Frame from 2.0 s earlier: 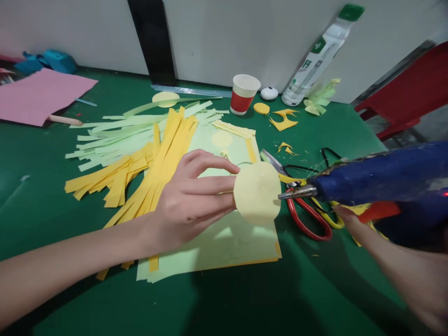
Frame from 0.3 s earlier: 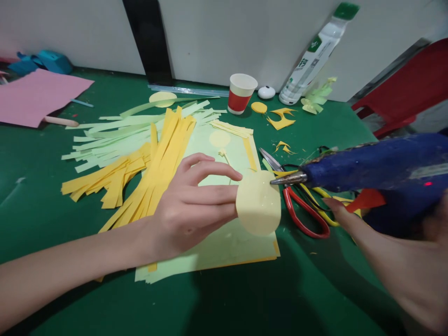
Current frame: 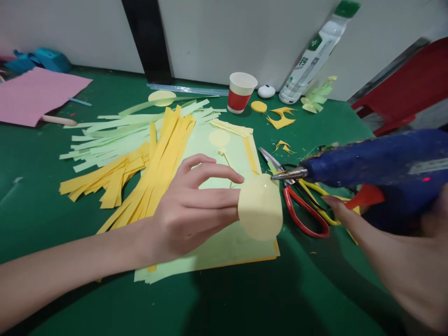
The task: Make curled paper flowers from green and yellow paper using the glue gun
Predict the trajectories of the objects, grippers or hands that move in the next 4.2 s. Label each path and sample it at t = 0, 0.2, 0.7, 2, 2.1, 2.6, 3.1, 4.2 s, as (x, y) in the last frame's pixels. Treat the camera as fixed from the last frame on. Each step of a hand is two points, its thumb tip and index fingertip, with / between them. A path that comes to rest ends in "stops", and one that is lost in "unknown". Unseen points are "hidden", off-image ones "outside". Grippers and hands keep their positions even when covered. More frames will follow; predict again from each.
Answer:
blue hot glue gun: hidden hidden (385, 161) (337, 155) stops
green spiral paper flower with yellow base: (260, 207) (259, 207) (261, 206) (256, 220) (255, 219) (253, 218) (252, 217) (237, 217)
pale yellow paper circle: (219, 138) (219, 138) (219, 138) (219, 138) (215, 127) (211, 127) (233, 94) (255, 214)
left hand: (243, 208)/(230, 229) (243, 206)/(230, 229) (242, 209)/(234, 227) (254, 238)/(258, 242) (252, 239)/(256, 241) (249, 235)/(250, 238) (246, 233)/(252, 234) (242, 227)/(254, 233)

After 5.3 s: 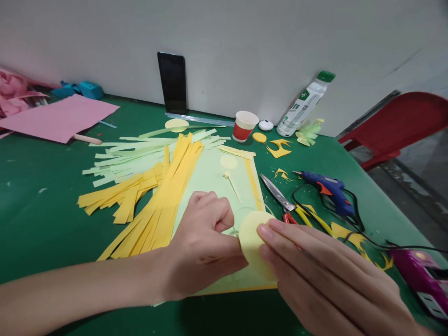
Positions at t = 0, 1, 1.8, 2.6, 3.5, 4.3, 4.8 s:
green spiral paper flower with yellow base: (252, 243) (267, 234) (257, 234) (252, 233) (270, 216) (276, 226) (286, 208)
pale yellow paper circle: (258, 243) (272, 240) (261, 240) (254, 239) (268, 265) (259, 263) hidden
left hand: (248, 235)/(231, 259) (241, 228)/(262, 237) (255, 242)/(242, 257) (252, 222)/(246, 250) (259, 239)/(268, 259) (254, 234)/(240, 228) (270, 251)/(258, 224)
right hand: (274, 278)/(249, 265) (262, 243)/(269, 252) (257, 229)/(260, 238) (253, 237)/(265, 249) (257, 229)/(253, 233) (254, 247)/(261, 245) (267, 222)/(269, 238)

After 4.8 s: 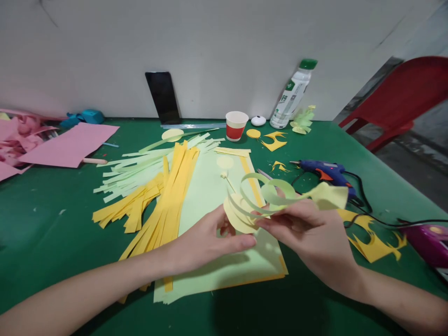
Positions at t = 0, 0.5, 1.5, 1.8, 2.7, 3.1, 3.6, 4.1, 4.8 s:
green spiral paper flower with yellow base: (273, 199) (255, 214) (250, 226) (249, 223) (267, 195) (330, 119) (310, 123) stops
left hand: (260, 240)/(254, 218) (240, 217)/(225, 241) (243, 218)/(222, 239) (242, 217)/(224, 240) (220, 193)/(211, 228) (244, 239)/(231, 261) (246, 253)/(228, 262) (239, 254)/(230, 268) (242, 254)/(231, 268)
right hand: (256, 214)/(258, 228) (253, 220)/(254, 238) (259, 233)/(248, 231) (264, 225)/(258, 232) (280, 185)/(289, 192) (343, 106)/(343, 114) (321, 112)/(322, 114) (316, 117)/(321, 117) (321, 116)/(327, 116)

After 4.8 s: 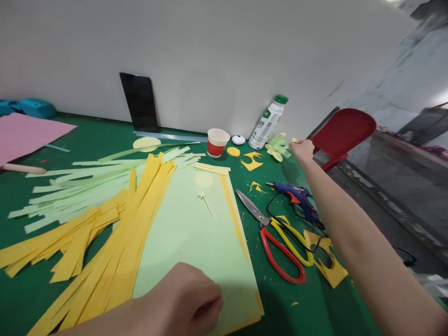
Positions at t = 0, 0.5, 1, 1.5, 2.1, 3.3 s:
green spiral paper flower with yellow base: (281, 147) (290, 151) (281, 166) (235, 244) (226, 259) (290, 262)
pale yellow paper circle: hidden hidden hidden (229, 279) (223, 308) hidden
left hand: (216, 298)/(202, 320) (218, 295)/(199, 312) (219, 287)/(214, 306) (214, 292)/(213, 245) (221, 310)/(224, 297) (180, 231)/(198, 230)
right hand: (290, 144)/(294, 145) (303, 143)/(306, 144) unknown

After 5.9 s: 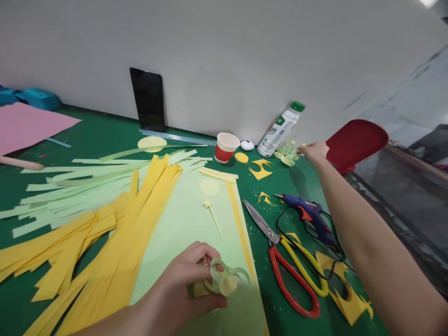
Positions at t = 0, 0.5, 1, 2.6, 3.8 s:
green spiral paper flower with yellow base: (224, 280) (225, 282) (225, 280) (311, 165) (297, 160)
left hand: (228, 301)/(219, 303) (227, 302)/(217, 302) (226, 302)/(219, 302) (218, 276)/(225, 257) (212, 273)/(223, 259)

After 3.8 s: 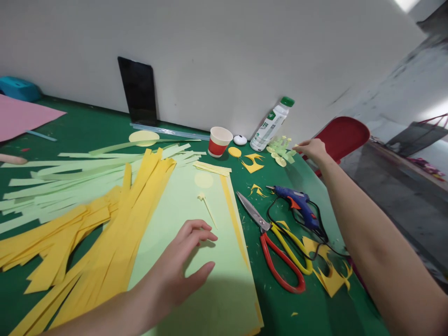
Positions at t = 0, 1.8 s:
green spiral paper flower with yellow base: (287, 154) (302, 154)
left hand: (207, 259)/(218, 245) (183, 174)/(185, 179)

